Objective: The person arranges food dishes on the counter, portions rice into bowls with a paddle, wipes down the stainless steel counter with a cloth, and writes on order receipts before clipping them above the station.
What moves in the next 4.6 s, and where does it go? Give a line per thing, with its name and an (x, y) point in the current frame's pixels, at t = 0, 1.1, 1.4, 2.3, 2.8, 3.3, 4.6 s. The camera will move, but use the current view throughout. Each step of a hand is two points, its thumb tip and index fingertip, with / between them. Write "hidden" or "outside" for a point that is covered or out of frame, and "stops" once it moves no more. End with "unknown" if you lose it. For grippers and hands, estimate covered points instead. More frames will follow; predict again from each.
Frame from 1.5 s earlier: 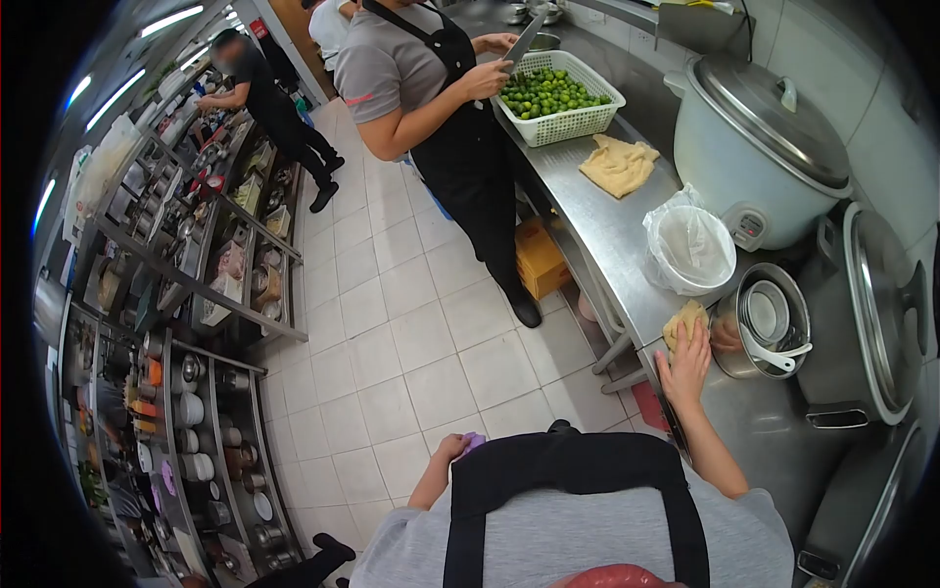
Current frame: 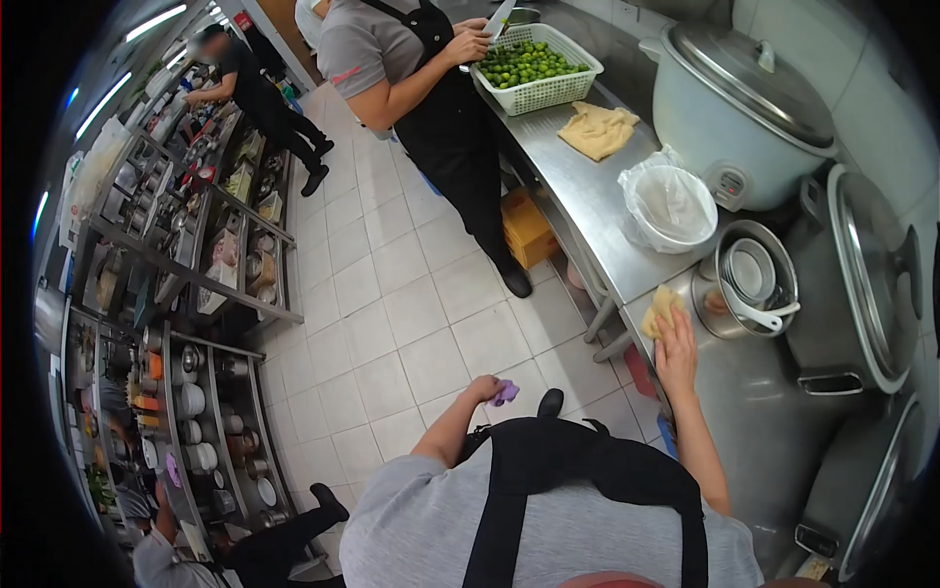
small yellow cloth: (661, 309) (785, 445) stops
purple cloth: (505, 392) (751, 550) (774, 531) (770, 557) hidden hidden (768, 524)
left hand: (507, 384)/(498, 391) (784, 546)/(792, 539) (761, 536)/(777, 533) (767, 562)/(783, 551) unknown
right hand: (664, 342)/(664, 317) (735, 558)/(741, 549) outside outside outside outside unknown

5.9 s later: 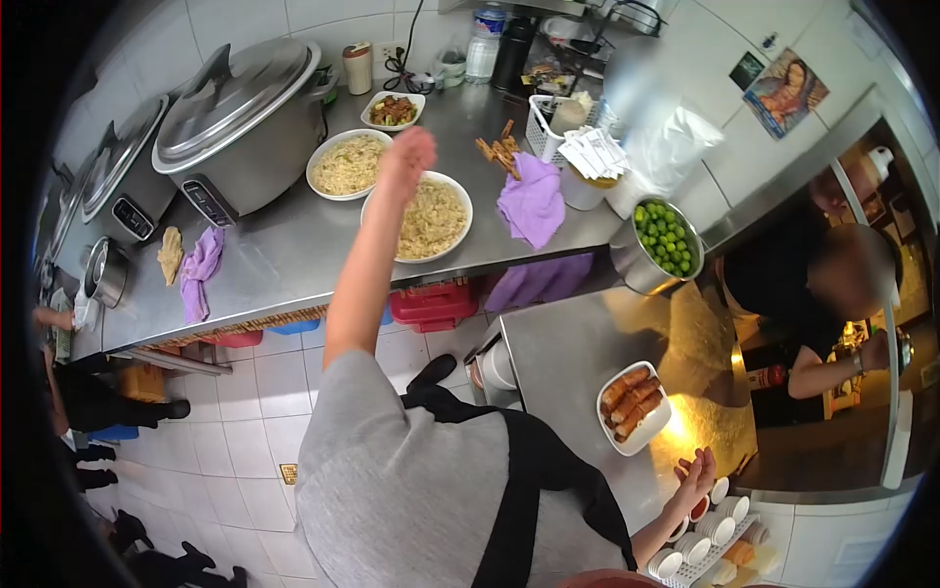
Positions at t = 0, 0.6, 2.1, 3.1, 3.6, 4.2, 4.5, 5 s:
white dish of meat and vegetable stir-fry: (392, 110) (394, 110) (692, 346) stops
wooden clothespin: hidden hidden hidden hidden (751, 460) (751, 460) (756, 456) (621, 393)
left hand: (408, 133)/(416, 129) (398, 120)/(403, 124) (674, 331)/(666, 323) (589, 128)/(594, 115) (590, 146)/(599, 114) (615, 300)/(635, 272) (563, 292)/(570, 262) (568, 378)/(582, 350)
right hand: (699, 459)/(707, 448) (694, 415)/(702, 410) (633, 455)/(658, 445) (560, 257)/(571, 231) (656, 441)/(669, 438) (724, 447)/(730, 446) (743, 458)/(749, 457) (639, 400)/(638, 391)

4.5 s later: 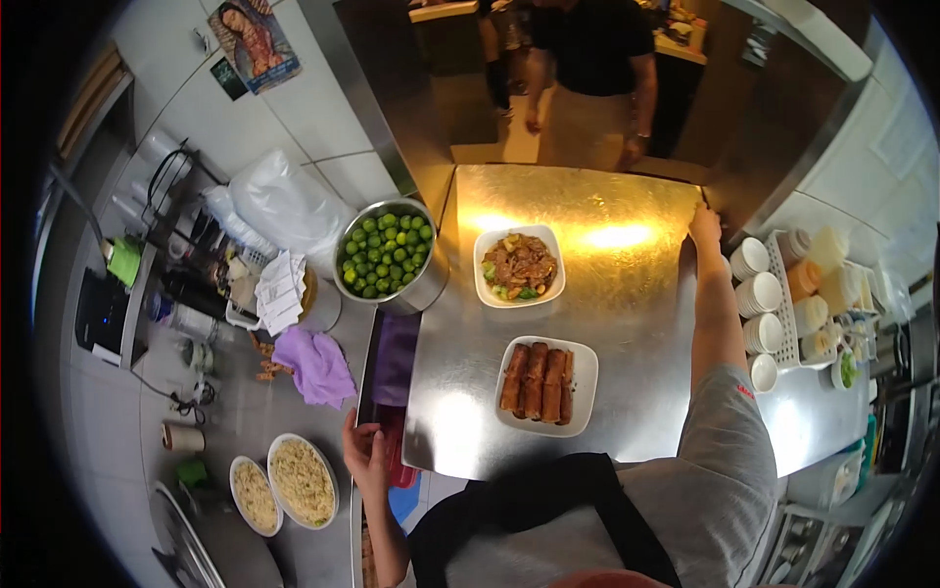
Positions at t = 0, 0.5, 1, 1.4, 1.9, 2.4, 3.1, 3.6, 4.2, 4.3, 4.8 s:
white dish of spring rolls: (545, 385) (545, 385) (545, 385) (545, 385) (545, 385) (545, 385) (356, 420) (286, 402) (273, 407) stops
wooden clothespin: (703, 198) (499, 435) (389, 579) (382, 532) (370, 524) hidden hidden hidden hidden hidden hidden
left hand: (380, 432)/(355, 409) (448, 494)/(427, 467) (402, 581)/(404, 576) (392, 531)/(398, 531) (377, 517)/(376, 511) (431, 505)/(435, 496) (325, 483)/(340, 464) (340, 498)/(356, 481) (328, 464)/(341, 447) (323, 455)/(338, 439) (345, 431)/(330, 403)
right hand: (697, 216)/(701, 206) (514, 425)/(505, 417) (392, 572)/(385, 562) (495, 559)/(496, 549) (529, 528)/(532, 512) (604, 406)/(606, 384) (377, 398)/(358, 379) (298, 381)/(285, 374) (226, 16)/outside unknown

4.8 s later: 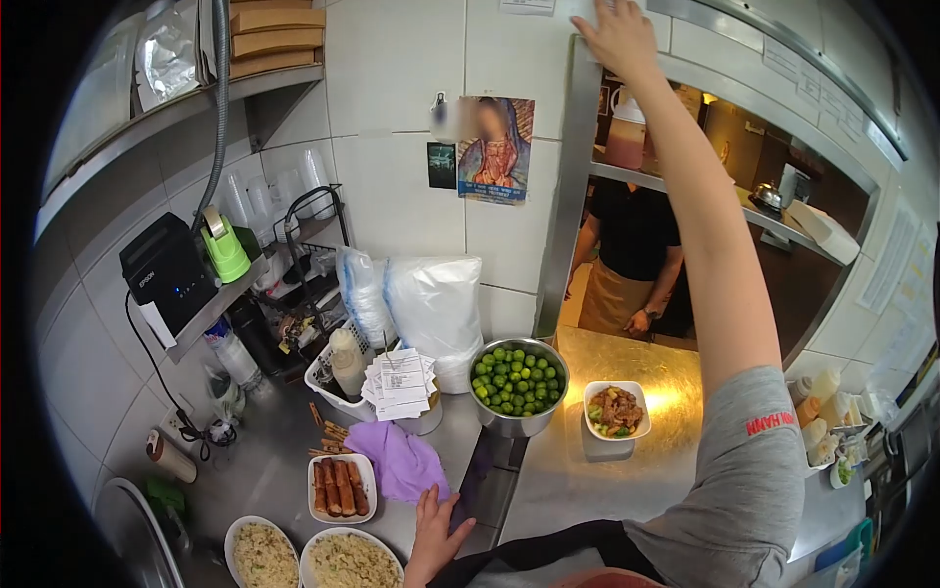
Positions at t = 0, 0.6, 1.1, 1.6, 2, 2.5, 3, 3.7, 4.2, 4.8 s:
long printed order receipt: (757, 58) (757, 58) (757, 58) (757, 58) (757, 58) (757, 58) (757, 58) (757, 58) (634, 25) (463, 573)
left hand: (474, 524)/(456, 497) (447, 511)/(449, 495) (474, 513)/(477, 498) (463, 513)/(465, 496) (462, 519)/(463, 504) (527, 540)/(523, 522) (512, 541)/(509, 523) (504, 535)/(501, 517) (502, 536)/(499, 517) outside/(422, 570)
right hand: (581, 18)/outside (707, 20)/(728, 13) (658, 24)/(680, 9) (650, 19)/outside (783, 71)/(806, 64) (789, 82)/(806, 72) (713, 55)/(737, 40) (682, 34)/(706, 19) (618, 22)/(626, 22) (500, 568)/(490, 570)

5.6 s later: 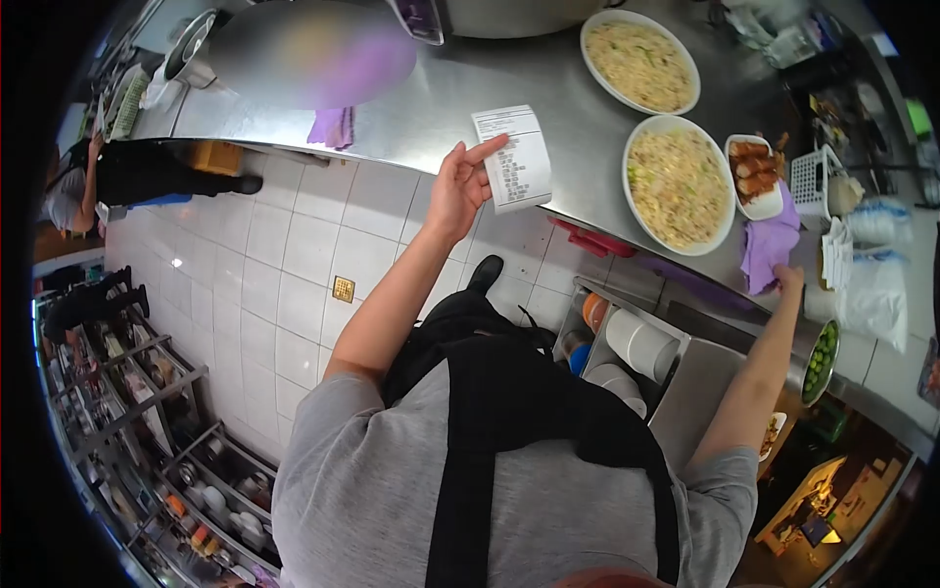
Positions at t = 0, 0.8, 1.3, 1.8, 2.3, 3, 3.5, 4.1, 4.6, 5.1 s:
long printed order receipt: (514, 157) (518, 135) (512, 138) stops
black pen: hidden (577, 188) (552, 152) (550, 161) (546, 169) (567, 151) (565, 151) (570, 149) stops
left hand: (461, 143)/(507, 139) (500, 171)/(504, 122) stops
right hand: (771, 263)/(777, 270) (545, 165)/(550, 150) (515, 135)/(529, 139) (512, 142)/(525, 153) (511, 144)/(522, 156) (528, 135)/(541, 148) (526, 136)/(539, 149) (532, 134)/(545, 147) stops

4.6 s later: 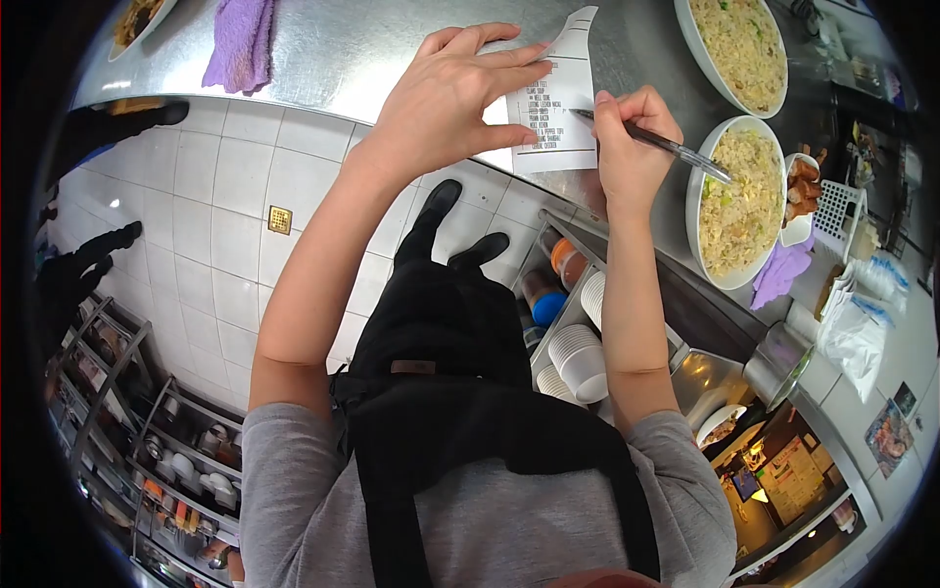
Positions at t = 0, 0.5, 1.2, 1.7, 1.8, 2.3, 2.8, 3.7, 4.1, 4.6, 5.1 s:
long printed order receipt: (554, 97) (553, 96) (757, 258) hidden hidden hidden hidden hidden hidden hidden hidden
black pen: (651, 140) (651, 138) (779, 389) hidden hidden hidden (741, 427) (703, 452) (752, 403) hidden hidden
short printed order receipt: hidden hidden hidden hidden hidden hidden (785, 391) (838, 288) (839, 292) (839, 292) hidden
left hand: (524, 137)/(547, 71) (523, 137)/(546, 71) (725, 323)/(773, 259) (807, 435)/(833, 416) (806, 424)/(833, 402) (829, 382)/(848, 365) (785, 388)/(792, 370) (840, 287)/(844, 277) (792, 373)/(816, 347) (514, 170)/(522, 139) (159, 11)/(155, 24)
right hand: (597, 95)/(611, 122) (599, 95)/(614, 123) (788, 368)/(782, 335) unknown

